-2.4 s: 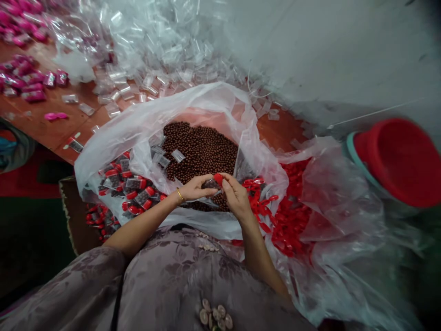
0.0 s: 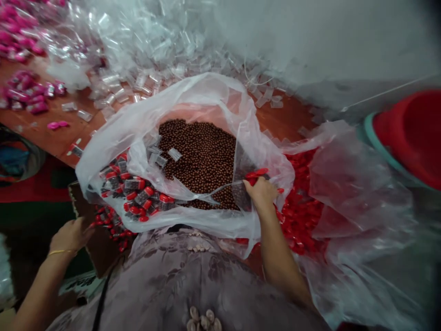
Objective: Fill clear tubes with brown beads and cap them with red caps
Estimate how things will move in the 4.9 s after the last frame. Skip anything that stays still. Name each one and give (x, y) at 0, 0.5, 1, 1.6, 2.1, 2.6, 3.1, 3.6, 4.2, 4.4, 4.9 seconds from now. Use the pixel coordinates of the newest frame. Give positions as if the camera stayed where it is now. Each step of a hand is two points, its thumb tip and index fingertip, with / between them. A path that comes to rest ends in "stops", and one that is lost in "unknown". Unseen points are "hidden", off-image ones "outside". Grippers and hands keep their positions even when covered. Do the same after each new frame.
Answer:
clear tube with brown beads: (174, 154) (177, 162) (180, 169) (195, 166) (202, 169) (203, 179) (200, 180) (200, 177) (204, 179) stops
red cap: hidden (261, 181) (208, 150) (217, 158) (224, 167) (212, 169) (213, 177) (214, 169) (213, 171) stops
left hand: (93, 225)/(88, 225) (177, 154)/(179, 156) (185, 170)/(185, 175) (201, 171)/(200, 164) (206, 173)/(207, 171) (206, 184)/(207, 178) (209, 188)/(207, 183) (206, 184)/(206, 179) (209, 185)/(213, 175) (211, 186)/(213, 178) (216, 188)/(214, 182)
right hand: (247, 180)/(260, 182) (260, 188)/(263, 182) (204, 151)/(203, 156) (208, 158)/(204, 156) (228, 167)/(220, 173) (217, 172)/(212, 168) (208, 182)/(209, 177) (212, 174)/(213, 171) (216, 176)/(211, 171) (218, 178)/(219, 164) (216, 180)/(210, 170)

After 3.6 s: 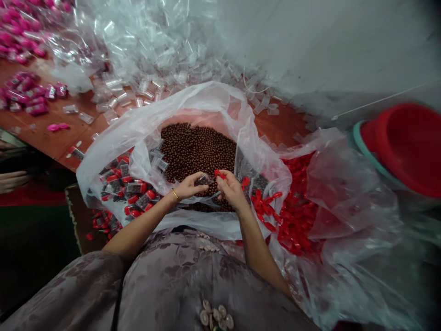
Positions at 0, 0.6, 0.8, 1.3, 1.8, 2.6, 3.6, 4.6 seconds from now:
clear tube with brown beads: (204, 181) (208, 184) (207, 183) (209, 185) (210, 191) (215, 212) hidden hidden
red cap: (218, 173) (216, 175) (217, 176) (215, 178) (217, 188) (220, 213) hidden hidden
red cap: hidden (225, 174) (225, 174) (226, 175) (226, 175) (226, 175) (208, 179) (214, 165)
clear tube with brown beads: hidden hidden hidden hidden hidden hidden (157, 155) (201, 173)
left hand: (211, 188)/(209, 183) (214, 189)/(216, 179) (216, 190)/(217, 182) (220, 192)/(217, 185) (223, 201)/(217, 196) (221, 220)/(215, 219) (163, 165)/(164, 166) (203, 178)/(200, 174)
right hand: (216, 178)/(216, 175) (220, 180)/(214, 175) (222, 182)/(222, 168) (220, 184)/(214, 174) (222, 198)/(214, 183) (213, 187)/(203, 180) (207, 181)/(209, 181) (209, 170)/(206, 166)

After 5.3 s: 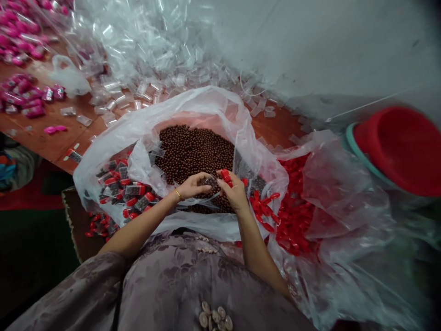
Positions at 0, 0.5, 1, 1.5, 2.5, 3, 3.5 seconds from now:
red cap: (226, 177) (216, 178) (219, 180) (216, 188) (151, 208) hidden hidden
clear tube with brown beads: (209, 182) (208, 184) (211, 187) (210, 193) (139, 214) hidden hidden
clear tube with brown beads: hidden hidden hidden hidden hidden (158, 155) (186, 173)
red cap: hidden hidden hidden hidden (243, 184) (240, 184) (216, 166)
left hand: (212, 188)/(213, 181) (214, 189)/(214, 184) (219, 194)/(217, 187) (218, 200)/(212, 197) (153, 216)/(149, 212) (157, 163)/(161, 160) (190, 170)/(189, 174)
right hand: (217, 179)/(217, 173) (220, 182)/(214, 174) (224, 184)/(216, 177) (220, 194)/(214, 185) (239, 184)/(238, 181) (240, 186)/(240, 183) (213, 167)/(213, 165)

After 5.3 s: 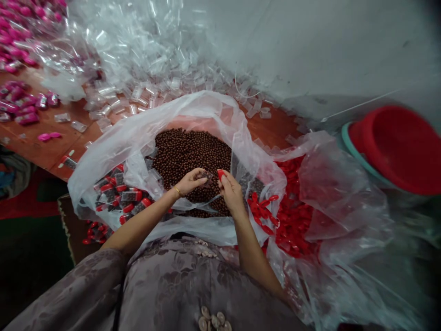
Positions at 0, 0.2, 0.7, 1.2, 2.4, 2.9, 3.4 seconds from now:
clear tube with brown beads: (206, 177) (209, 180) (208, 189) (214, 212) hidden hidden hidden
red cap: (220, 174) (217, 175) (215, 185) (221, 211) hidden hidden hidden
left hand: (209, 180)/(209, 175) (212, 187)/(211, 179) (215, 193)/(215, 189) (219, 221)/(216, 212) (180, 184)/(181, 175) (194, 145)/(198, 130) (176, 138)/(177, 134)
right hand: (223, 176)/(216, 171) (220, 180)/(215, 171) (216, 191)/(212, 179) unknown

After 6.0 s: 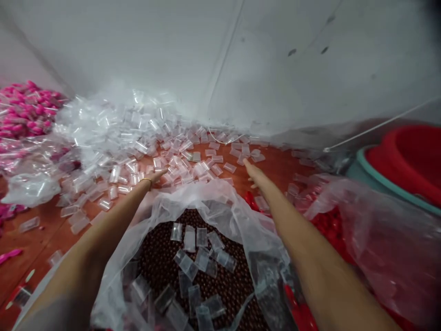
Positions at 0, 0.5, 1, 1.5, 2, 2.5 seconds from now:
bunch of empty clear tubes: (187, 170) (190, 190) (195, 220) (205, 253) stops
brownish stained tube: hidden hidden hidden (189, 154) (191, 165) (197, 177)

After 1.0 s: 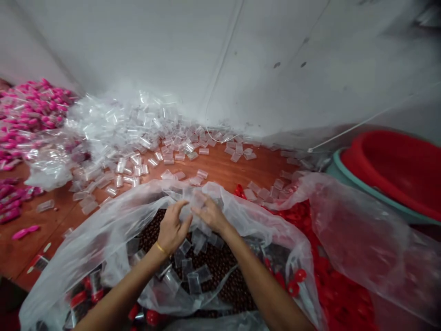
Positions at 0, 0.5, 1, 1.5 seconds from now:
bunch of empty clear tubes: (191, 204) (199, 234) stops
brownish stained tube: hidden (189, 149) (190, 160) (195, 171)
left hand: (189, 216)/(189, 204) (174, 226)/(167, 211) (179, 220)/(173, 207) (179, 220)/(174, 207)
right hand: (193, 208)/(191, 195) (201, 161)/(201, 163) (191, 165)/(194, 160) (199, 175)/(200, 171)

